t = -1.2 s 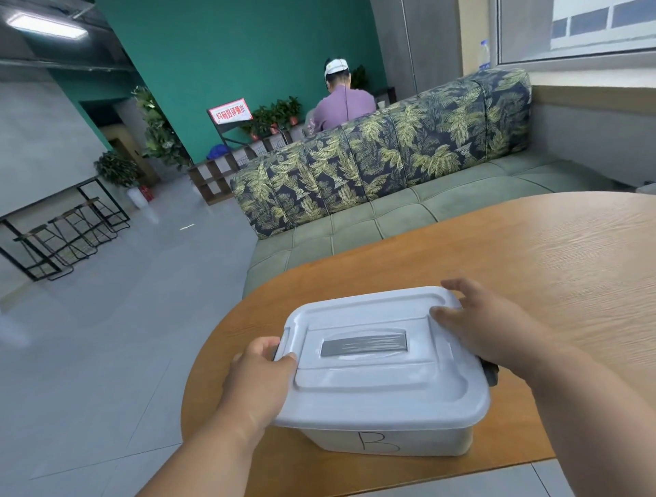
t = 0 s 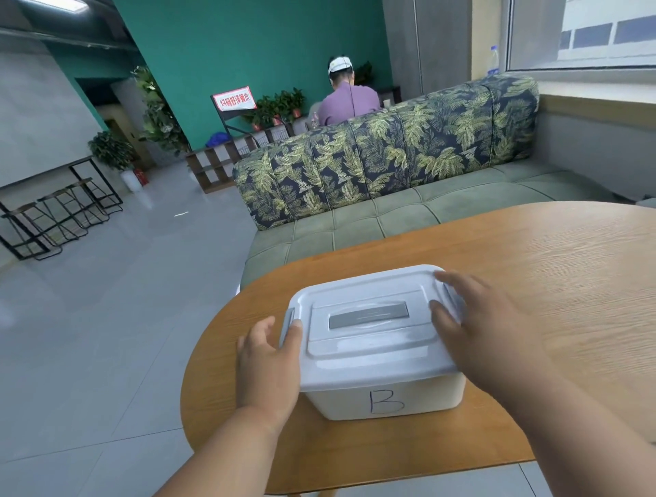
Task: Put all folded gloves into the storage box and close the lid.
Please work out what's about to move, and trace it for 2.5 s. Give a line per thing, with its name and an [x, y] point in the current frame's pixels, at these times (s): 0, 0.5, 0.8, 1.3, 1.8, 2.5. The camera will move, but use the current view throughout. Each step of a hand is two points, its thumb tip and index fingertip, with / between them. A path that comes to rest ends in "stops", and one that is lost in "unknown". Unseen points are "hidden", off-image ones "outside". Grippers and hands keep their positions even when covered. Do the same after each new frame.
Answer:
pale gray box lid with gray handle: [371, 326] [366, 317] [366, 313] [357, 311] [351, 292] [355, 281]
white storage box marked B: [380, 377] [373, 370] [373, 364] [367, 363] [358, 341] [357, 298]
left hand: [296, 320]/[280, 315] [328, 353]/[310, 319] [332, 349]/[312, 315] [323, 371]/[320, 333] [318, 319]/[316, 325] [319, 246]/[306, 280]
right hand: [434, 300]/[436, 268] [396, 337]/[408, 297] [395, 325]/[407, 289] [396, 349]/[404, 309] [373, 304]/[404, 317] [375, 224]/[398, 261]

